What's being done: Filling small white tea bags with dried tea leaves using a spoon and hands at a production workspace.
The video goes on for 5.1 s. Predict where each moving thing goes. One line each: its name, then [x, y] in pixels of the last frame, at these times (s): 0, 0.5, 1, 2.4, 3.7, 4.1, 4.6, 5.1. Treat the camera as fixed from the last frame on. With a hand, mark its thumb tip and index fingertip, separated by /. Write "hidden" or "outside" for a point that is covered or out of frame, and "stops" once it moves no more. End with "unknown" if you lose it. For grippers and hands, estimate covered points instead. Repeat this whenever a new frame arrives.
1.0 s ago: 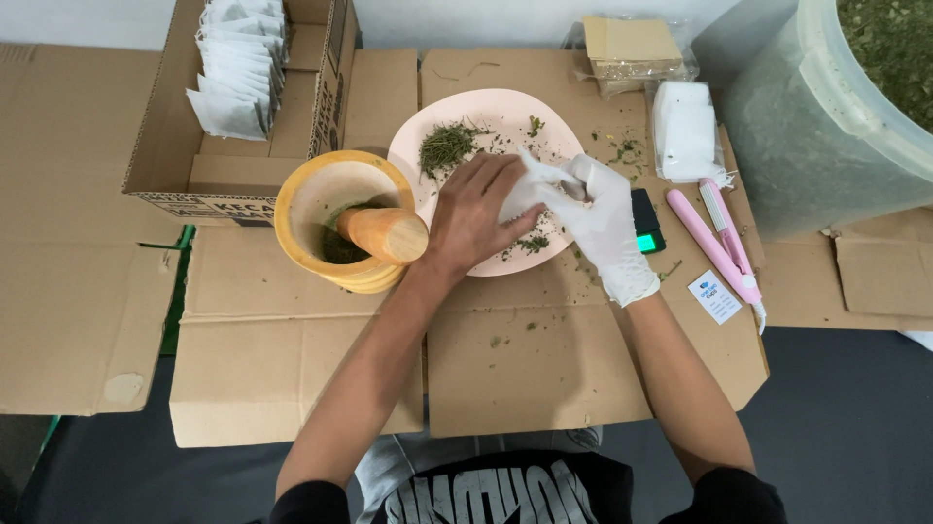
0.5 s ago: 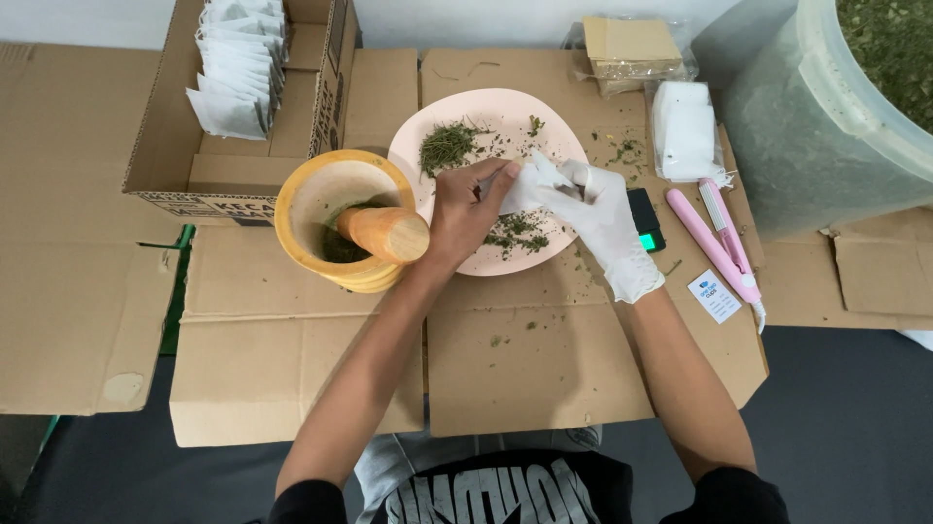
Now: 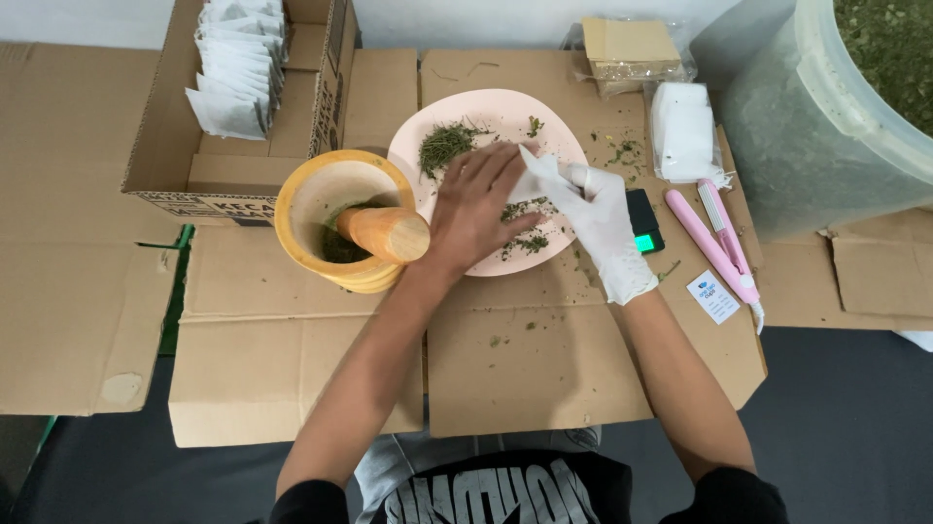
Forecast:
small white tea bag: [526, 186] [523, 184] [520, 181] [531, 179] [529, 197] [529, 196] [500, 162] [470, 142]
white plastic spoon: [548, 170] [546, 160] [549, 157] [570, 152] [565, 164] [554, 177] [559, 150] [513, 180]
left hand: [542, 217]/[526, 161] [534, 195]/[527, 161] [526, 191]/[526, 157] [530, 195]/[530, 149] [550, 219]/[543, 162] [542, 211]/[530, 175] [508, 172]/[496, 136] [488, 149]/[460, 113]
right hand: [536, 179]/[546, 205] [544, 179]/[537, 193] [533, 188]/[527, 184] [540, 178]/[542, 174] [553, 184]/[574, 205] [558, 187]/[581, 208] [586, 171]/[572, 177] [539, 180]/[528, 178]

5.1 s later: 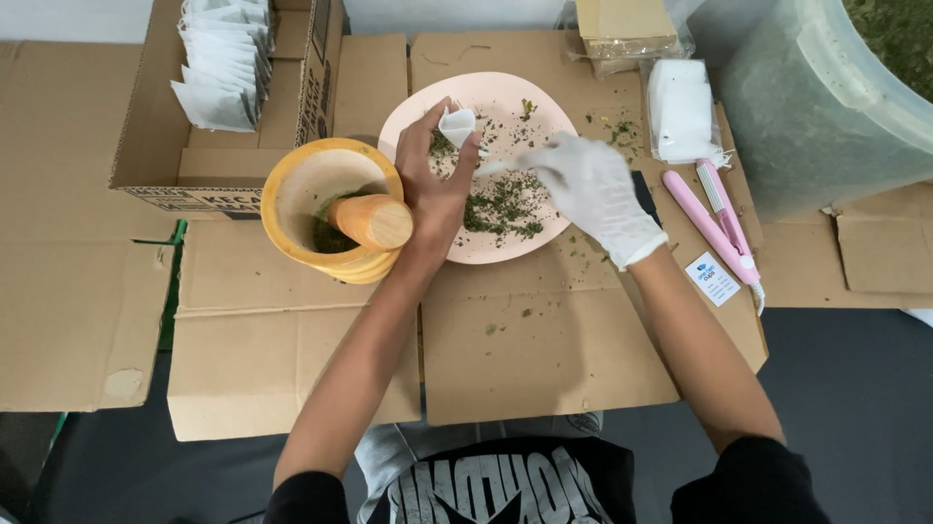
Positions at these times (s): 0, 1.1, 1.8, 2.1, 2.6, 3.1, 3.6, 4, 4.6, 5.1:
small white tea bag: [458, 128] [462, 132] [477, 142] [496, 159] [502, 176] [500, 170] [509, 177] [506, 165] [461, 133] [453, 128]
white plastic spoon: [504, 166] [533, 179] [520, 204] [576, 144] [550, 144] [540, 128] [517, 146] [526, 131] [534, 170] [530, 130]
left hand: [477, 135]/[447, 99] [482, 139]/[453, 105] [493, 150]/[471, 115] [508, 163]/[496, 131] [518, 172]/[508, 146] [523, 174]/[503, 141] [532, 186]/[512, 153] [524, 177]/[512, 132] [480, 139]/[451, 101] [473, 133]/[444, 97]
right hand: [531, 165]/[520, 163] [558, 183]/[569, 180] [542, 194]/[534, 194] [620, 131]/[599, 129] [595, 126]/[594, 140] [579, 138]/[577, 125] [536, 164]/[537, 159] [536, 158]/[538, 150] [561, 172]/[565, 173] [555, 136]/[552, 131]

